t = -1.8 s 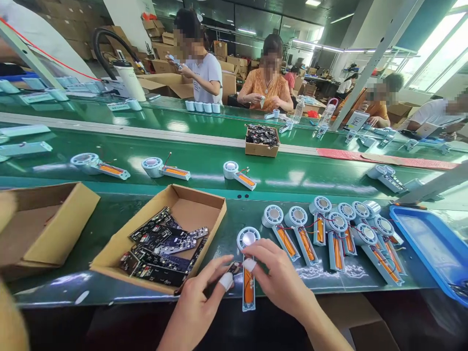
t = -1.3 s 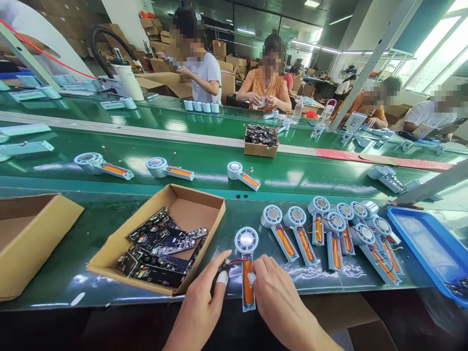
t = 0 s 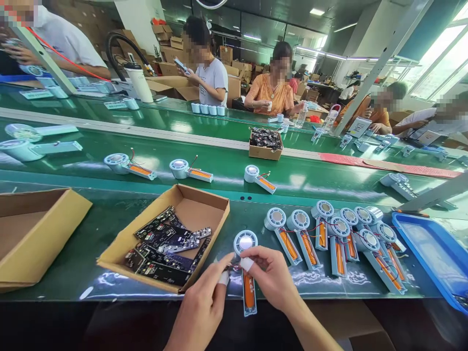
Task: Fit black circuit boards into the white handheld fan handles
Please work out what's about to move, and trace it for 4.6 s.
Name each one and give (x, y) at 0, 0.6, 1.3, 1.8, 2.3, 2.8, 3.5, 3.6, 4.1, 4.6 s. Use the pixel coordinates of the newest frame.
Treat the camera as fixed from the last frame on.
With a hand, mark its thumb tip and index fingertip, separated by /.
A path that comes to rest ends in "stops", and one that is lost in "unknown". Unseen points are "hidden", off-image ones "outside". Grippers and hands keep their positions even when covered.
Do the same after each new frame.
white handheld fan housing: (247, 266) (247, 266) (247, 266) (246, 265) (246, 265) (246, 268) (247, 266) (243, 269) (242, 259) (234, 252)
black circuit board: (230, 268) (222, 278) (226, 276) (225, 277) (224, 278) (224, 279) (261, 290) (261, 302) (268, 288) (266, 261)
left hand: (221, 275)/(234, 256) (224, 274)/(233, 260) (227, 277)/(242, 265) (229, 280)/(238, 262) (228, 280)/(238, 264) (223, 280)/(229, 264) (228, 267)/(229, 253) (230, 260)/(225, 247) (239, 259)/(241, 247) (235, 257)/(229, 243)
right hand: (240, 260)/(236, 259) (247, 267)/(235, 267) (249, 267)/(239, 272) (245, 265)/(238, 271) (245, 266)/(238, 271) (242, 265)/(230, 267) (246, 269)/(242, 267) (243, 280)/(241, 284) (258, 270)/(258, 261) (264, 263)/(258, 260)

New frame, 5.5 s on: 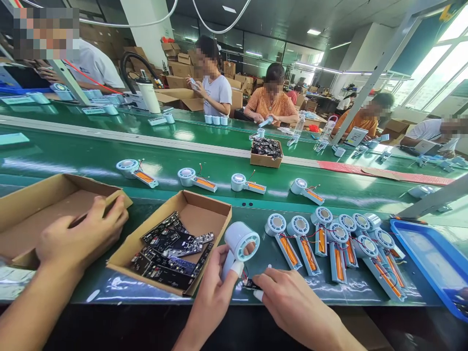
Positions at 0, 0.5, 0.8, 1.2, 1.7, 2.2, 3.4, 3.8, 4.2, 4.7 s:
white handheld fan housing: hidden hidden (242, 266) (241, 267) (245, 265) (245, 265) (241, 268) (242, 258) (240, 257) (241, 250)
black circuit board: (252, 285) (257, 287) (259, 286) (254, 281) (259, 282) (262, 285) (259, 283) (251, 267) (246, 280) (245, 267)
right hand: (271, 288)/(260, 296) (251, 272)/(253, 295) (256, 267)/(255, 289) (258, 285)/(250, 267) (260, 294)/(258, 267) (261, 294)/(260, 268) (269, 295)/(253, 268) (259, 285)/(256, 255) (251, 301)/(240, 256) (241, 283)/(245, 247)

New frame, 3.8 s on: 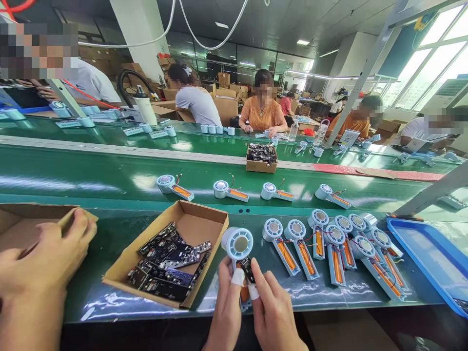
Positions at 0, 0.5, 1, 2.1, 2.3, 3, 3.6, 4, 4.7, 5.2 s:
white handheld fan housing: (238, 265) (238, 264) (238, 258) (234, 249) stops
black circuit board: (247, 274) (244, 289) (243, 274) (224, 261) stops
white handheld fan housing: (279, 244) (279, 244) (279, 244) (280, 244) (282, 245) (282, 259) (275, 270) (271, 263) stops
black circuit board: hidden hidden hidden (239, 252) (280, 288) (241, 287) (253, 280) (246, 283) (247, 284) (253, 278)
left hand: (238, 267)/(237, 254) (236, 262)/(235, 254) (240, 257)/(243, 254) (237, 251)/(239, 247) (281, 315)/(282, 287) (255, 284)/(252, 288) (270, 275)/(270, 278) (261, 279)/(261, 279) (253, 283)/(256, 293) (249, 288)/(257, 278)
right hand: (257, 292)/(253, 261) (250, 310)/(237, 264) (239, 292)/(242, 255) (286, 246)/(276, 248) (287, 250)/(277, 251) (284, 263)/(275, 266) (279, 283)/(269, 281) (267, 283)/(262, 280) (273, 277)/(261, 277) (268, 276)/(263, 282)

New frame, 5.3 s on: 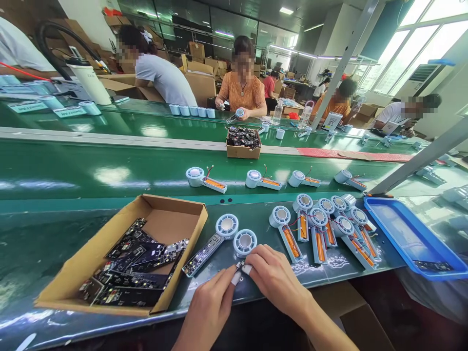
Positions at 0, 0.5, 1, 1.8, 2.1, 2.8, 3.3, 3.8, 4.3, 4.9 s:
black circuit board: (238, 268) (238, 273) (223, 278) (222, 277) (225, 274) (225, 279) (223, 284) (220, 280) (215, 282) (223, 275)
left hand: (232, 278)/(244, 270) (235, 278)/(248, 278) (227, 277)/(234, 272) (222, 284)/(235, 263) (213, 291)/(241, 263) (223, 282)/(229, 266) (226, 283)/(232, 266) (222, 280)/(233, 268) (221, 278)/(229, 264) (218, 282)/(234, 258)
right hand: (249, 265)/(245, 271) (244, 268)/(241, 273) (259, 267)/(250, 270) (247, 260)/(239, 262) (249, 258)/(238, 258) (246, 265)/(237, 267) (250, 266)/(239, 272) (243, 263)/(235, 262) (243, 264)/(233, 260) (258, 257)/(247, 257)

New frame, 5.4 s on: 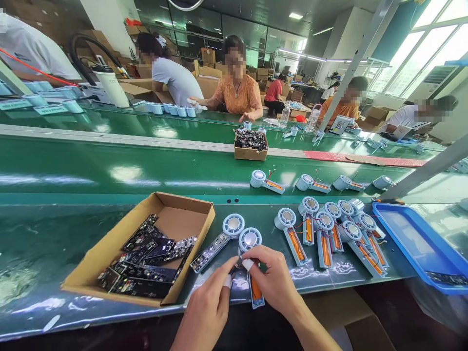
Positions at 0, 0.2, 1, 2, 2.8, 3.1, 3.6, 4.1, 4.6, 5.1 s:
white handheld fan housing: (253, 262) (253, 262) (253, 262) (253, 262) (247, 276) (243, 269) (241, 265) (244, 267) (242, 264) (241, 263)
black circuit board: (234, 268) (228, 273) (234, 270) (234, 269) (276, 301) (270, 279) (257, 299) (255, 290) (254, 281) (254, 285)
left hand: (222, 281)/(239, 259) (224, 277)/(230, 257) (228, 283)/(238, 263) (235, 277)/(246, 263) (245, 261)/(262, 279) (245, 264)/(248, 255) (242, 264)/(241, 254) (245, 273)/(246, 253) (243, 266)/(243, 253) (238, 262)/(241, 252)
right hand: (247, 261)/(238, 263) (248, 261)/(239, 261) (250, 264)/(240, 267) (246, 261)/(239, 263) (282, 269)/(262, 282) (264, 280)/(263, 254) (248, 315)/(252, 305) (251, 268)/(255, 295) (248, 287)/(250, 275) (253, 294)/(254, 268)

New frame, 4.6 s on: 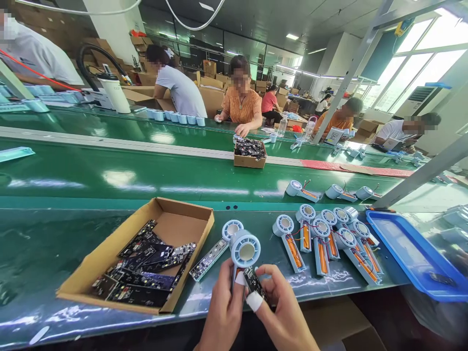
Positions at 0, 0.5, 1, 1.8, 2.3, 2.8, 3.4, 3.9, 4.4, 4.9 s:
white handheld fan housing: (220, 247) (220, 247) (220, 247) (220, 247) (223, 247) (237, 240) (244, 186) (261, 184) stops
black circuit board: (208, 260) (208, 260) (208, 260) (208, 260) (218, 253) (243, 250) (248, 194) (265, 191) stops
white handheld fan housing: (242, 270) (241, 269) (243, 267) (245, 258) (264, 242) (254, 236) (256, 186) (272, 183) stops
black circuit board: (255, 285) (255, 289) (255, 283) (252, 278) (268, 253) (256, 245) (267, 212) (275, 191) stops
white handheld fan housing: (301, 191) (301, 191) (301, 191) (301, 191) (301, 191) (301, 191) (301, 191) (301, 191) (325, 179) (251, 253)
left hand: (242, 272)/(242, 259) (238, 268)/(240, 258) (240, 265)/(243, 256) (244, 259)/(242, 249) (221, 259)/(225, 247) (232, 246)/(241, 244) (227, 253)/(236, 244) (229, 256)/(237, 252) (231, 258)/(243, 249) (144, 249)/(138, 260)
right hand: (248, 293)/(249, 281) (252, 300)/(253, 274) (258, 298)/(253, 269) (256, 307)/(244, 258) (266, 274)/(266, 240) (245, 263)/(251, 237) (251, 201)/(260, 186) unknown

